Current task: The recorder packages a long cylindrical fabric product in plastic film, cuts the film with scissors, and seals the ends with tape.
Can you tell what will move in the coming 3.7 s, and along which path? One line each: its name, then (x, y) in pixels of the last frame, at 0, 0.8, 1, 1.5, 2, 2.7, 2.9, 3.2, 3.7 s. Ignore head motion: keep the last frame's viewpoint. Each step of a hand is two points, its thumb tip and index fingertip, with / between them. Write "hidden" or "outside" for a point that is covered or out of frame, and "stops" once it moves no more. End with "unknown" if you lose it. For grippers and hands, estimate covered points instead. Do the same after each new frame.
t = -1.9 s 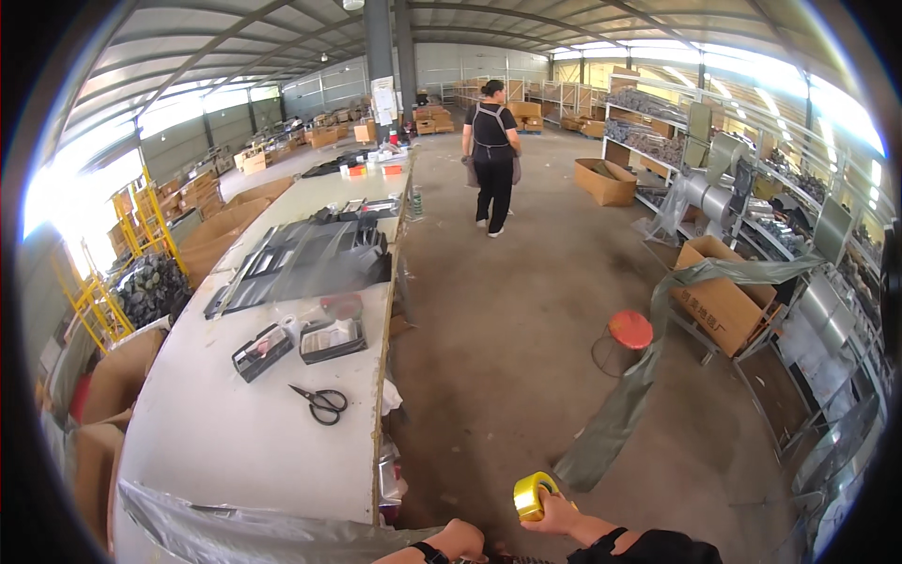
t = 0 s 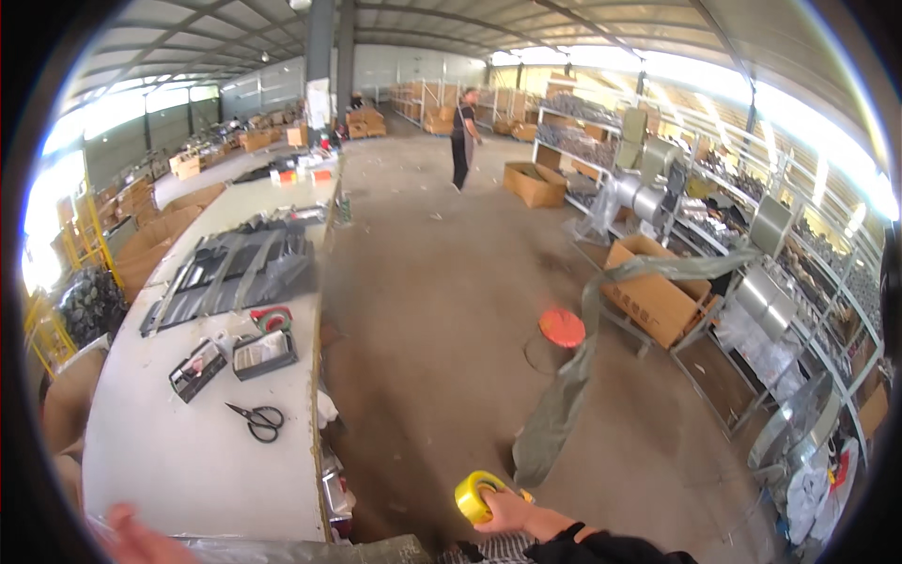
yellow tape roll with dispenser: (482, 498) (440, 502) (411, 496) (293, 445) (249, 476) stops
long roll wrapped in grey-green plastic film: (268, 556) outside outside outside (192, 555) (250, 555) (254, 543) (258, 555) (240, 560)
left hand: (172, 515)/(158, 498) outside/(296, 558) outside outside outside outside unknown
right hand: (474, 525)/(476, 497) (447, 531)/(438, 504) (429, 523)/(416, 497) (324, 464)/(309, 453) (336, 540)/(283, 502) (414, 494)/(382, 457) (427, 475)/(388, 451) (427, 480)/(389, 455) (417, 467)/(400, 483)

